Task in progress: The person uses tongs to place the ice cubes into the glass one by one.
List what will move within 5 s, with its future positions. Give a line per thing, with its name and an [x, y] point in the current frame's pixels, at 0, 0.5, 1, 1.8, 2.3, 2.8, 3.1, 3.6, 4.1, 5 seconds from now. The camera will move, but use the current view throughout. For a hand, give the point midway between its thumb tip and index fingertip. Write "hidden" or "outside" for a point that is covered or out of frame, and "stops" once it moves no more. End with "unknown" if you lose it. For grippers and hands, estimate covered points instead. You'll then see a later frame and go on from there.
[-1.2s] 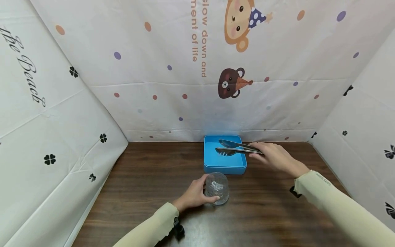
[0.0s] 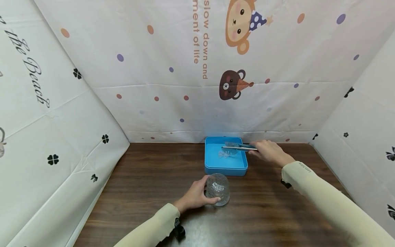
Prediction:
metal tongs: [241, 148] [241, 149] [242, 151] [243, 146] [241, 147] [240, 149] [239, 155] [239, 167] [241, 169] [241, 163]
clear ice cube: hidden [229, 153] [230, 153] [229, 148] [226, 148] [223, 151] [219, 156] [217, 170] [218, 186] hidden
right hand: [252, 151] [254, 154] [254, 157] [257, 154] [255, 154] [256, 158] [254, 163] [254, 173] [254, 175] [253, 166]

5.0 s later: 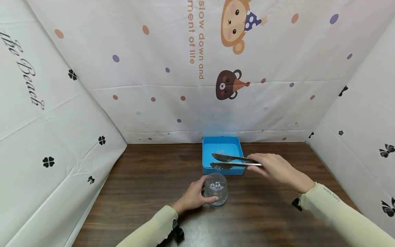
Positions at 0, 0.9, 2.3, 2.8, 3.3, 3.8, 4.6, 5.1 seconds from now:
metal tongs: [238, 162] [237, 143] [237, 146] [237, 146] [237, 145] [238, 142] [239, 148] [239, 166]
clear ice cube: hidden hidden [224, 152] [225, 151] [225, 150] [224, 146] [222, 151] [218, 170]
right hand: [250, 165] [247, 146] [249, 151] [249, 151] [249, 150] [251, 148] [255, 155] [257, 173]

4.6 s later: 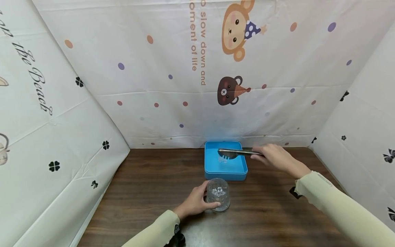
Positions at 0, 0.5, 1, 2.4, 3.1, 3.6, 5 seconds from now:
metal tongs: [240, 152] [240, 170] [240, 175] [239, 157] [240, 153] stops
clear ice cube: [223, 155] [219, 174] [219, 179] [219, 189] hidden hidden hidden
right hand: [257, 159] [259, 177] [257, 182] [251, 161] stops

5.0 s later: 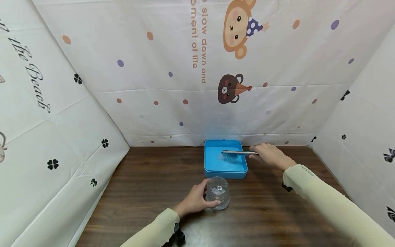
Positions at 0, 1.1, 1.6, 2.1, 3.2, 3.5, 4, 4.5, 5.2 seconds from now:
metal tongs: [241, 152] [241, 154] [243, 170] [242, 172] [239, 157] [237, 150] [236, 146] [236, 150] [238, 151]
clear ice cube: [226, 156] [223, 157] [221, 174] [217, 183] [217, 191] hidden hidden hidden hidden
right hand: [254, 159] [254, 158] [261, 177] [257, 179] [250, 160] [248, 152] [248, 148] [247, 154] [250, 156]

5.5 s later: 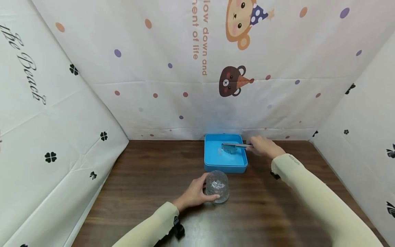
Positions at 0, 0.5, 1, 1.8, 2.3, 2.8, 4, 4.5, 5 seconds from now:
metal tongs: [238, 145] [238, 145] [238, 145] [240, 140] [243, 138] [243, 153] [242, 166] [240, 161] [233, 143]
clear ice cube: [226, 149] [226, 149] [227, 148] [226, 143] [227, 140] [223, 156] [218, 183] hidden hidden
right hand: [250, 152] [249, 151] [250, 151] [252, 144] [258, 144] [258, 158] [255, 170] [252, 165] [244, 146]

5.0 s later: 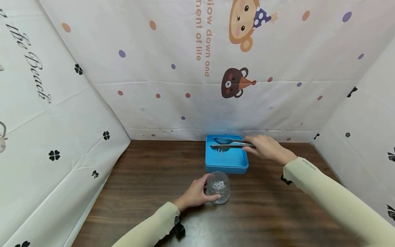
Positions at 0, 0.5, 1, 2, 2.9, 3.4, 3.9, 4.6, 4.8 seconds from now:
metal tongs: [235, 144] [233, 141] [233, 142] [234, 144] [234, 144] [235, 144] [238, 139] [241, 142] [242, 147]
clear ice cube: [221, 151] [221, 151] [221, 151] [221, 149] [221, 148] [222, 148] [223, 142] [223, 144] [222, 150]
right hand: [245, 147] [243, 141] [243, 143] [244, 146] [244, 148] [246, 149] [250, 143] [258, 148] [257, 154]

